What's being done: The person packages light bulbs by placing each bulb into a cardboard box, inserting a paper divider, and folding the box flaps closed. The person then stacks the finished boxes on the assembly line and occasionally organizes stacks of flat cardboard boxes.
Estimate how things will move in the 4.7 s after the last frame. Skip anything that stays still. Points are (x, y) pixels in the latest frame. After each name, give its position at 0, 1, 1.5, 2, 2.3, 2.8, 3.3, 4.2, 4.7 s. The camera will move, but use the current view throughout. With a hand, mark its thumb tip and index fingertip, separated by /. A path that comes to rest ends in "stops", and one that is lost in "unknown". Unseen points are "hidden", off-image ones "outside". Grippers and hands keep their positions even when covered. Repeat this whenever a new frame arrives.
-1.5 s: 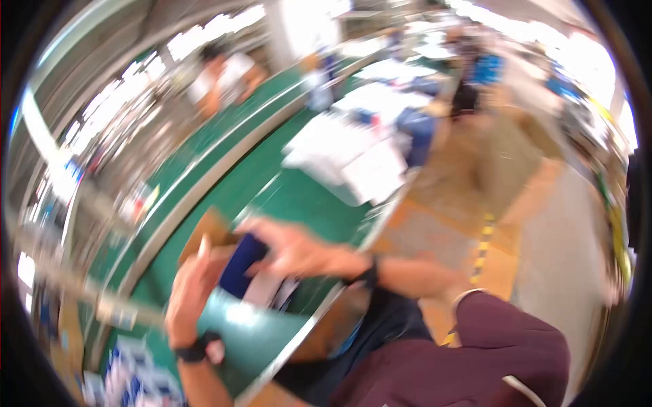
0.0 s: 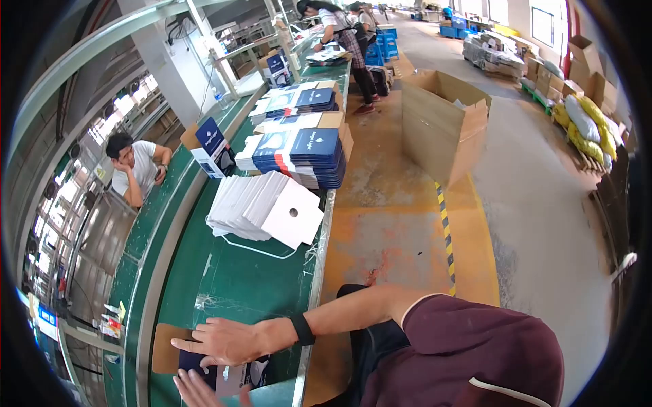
blue and white light bulb box: (216, 368) (222, 359) (224, 366) (225, 373) (226, 377) (225, 384) (224, 384) (227, 374) outside
left hand: (230, 386)/(185, 371) (224, 388)/(215, 377) unknown
right hand: (204, 365)/(177, 341) (229, 374)/(233, 363) unknown

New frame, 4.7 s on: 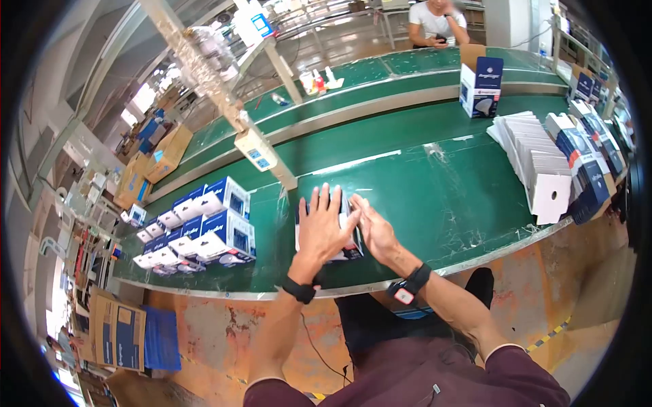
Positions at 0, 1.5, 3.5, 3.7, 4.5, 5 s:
blue and white light bulb box: (330, 228) hidden hidden hidden (252, 214) (252, 214)
blue and white light bulb box: (480, 84) (495, 86) hidden hidden (519, 192) (530, 195)
left hand: (355, 214)/(333, 187) (454, 80)/(447, 77) unknown
right hand: (368, 203)/(354, 197) (487, 226)/(490, 217) unknown

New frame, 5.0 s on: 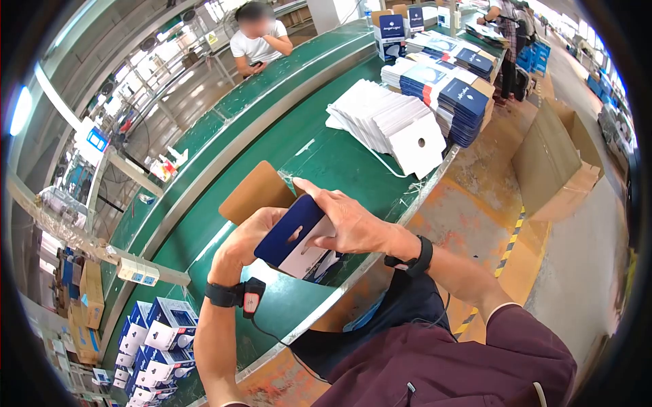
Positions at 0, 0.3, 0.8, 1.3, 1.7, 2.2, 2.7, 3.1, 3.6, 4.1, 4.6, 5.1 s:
left hand: (304, 233)/(305, 231) (202, 205)/(201, 195) (311, 262)/(275, 228) (308, 271)/(299, 267) (302, 275)/(298, 271) (308, 273)/(306, 266) (301, 278)/(296, 270) (311, 270)/(297, 253) (312, 275)/(308, 251) (315, 272)/(300, 240) (311, 270)/(299, 249) (290, 249)/(265, 232)
right hand: (313, 246)/(299, 181) (313, 224)/(299, 181) (308, 246)/(291, 203) (335, 254)/(325, 249) (343, 246)/(336, 246) (346, 249)/(331, 250) (337, 260)/(328, 248) (316, 215)/(311, 185) (310, 184)/(291, 192) (306, 245)/(283, 232) (322, 232)/(307, 249) (318, 238)/(313, 205)

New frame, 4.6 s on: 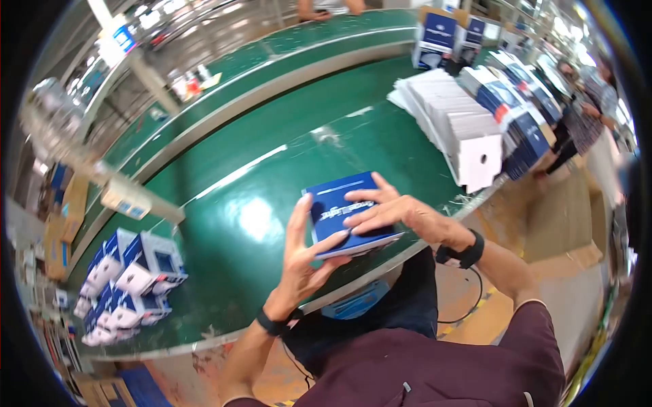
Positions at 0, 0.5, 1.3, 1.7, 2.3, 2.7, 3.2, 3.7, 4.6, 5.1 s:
blue and white light bulb box: (348, 215) (377, 172) (473, 216) (445, 247) (436, 237) (325, 303) (169, 318) (136, 295) hidden hidden
left hand: (347, 258)/(347, 232) (336, 229)/(308, 197) (348, 199)/(332, 171) (335, 205)/(327, 180) (307, 204)/(282, 181) (271, 280)/(231, 260) (239, 266)/(200, 242) (170, 247)/(143, 235) unknown
right hand: (396, 228)/(360, 237) (372, 226)/(374, 185) (362, 209)/(354, 186) (347, 217)/(345, 184) (343, 216)/(343, 180) (260, 259)/(261, 230) (261, 275)/(257, 257) (222, 285)/(221, 246) unknown

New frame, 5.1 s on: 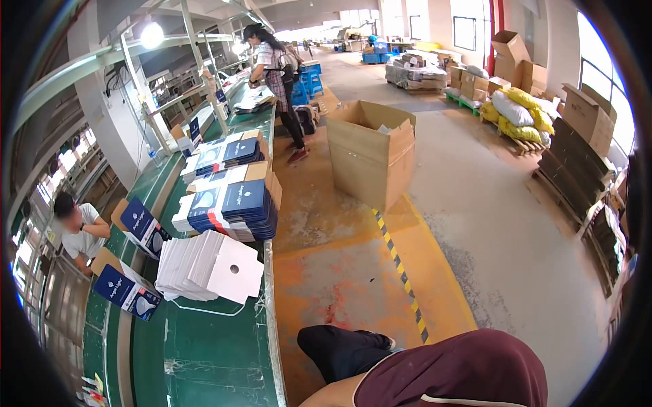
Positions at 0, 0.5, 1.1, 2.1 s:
blue and white light bulb box: (125, 288) (125, 288) (125, 288) (170, 386)

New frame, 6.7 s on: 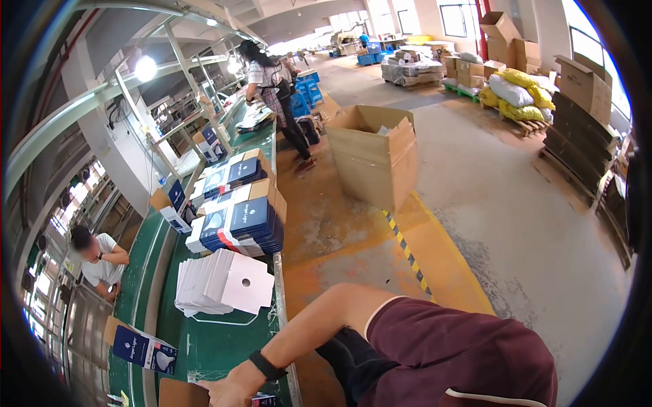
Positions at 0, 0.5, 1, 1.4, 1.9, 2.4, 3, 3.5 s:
blue and white light bulb box: hidden hidden (235, 406) outside outside outside outside outside

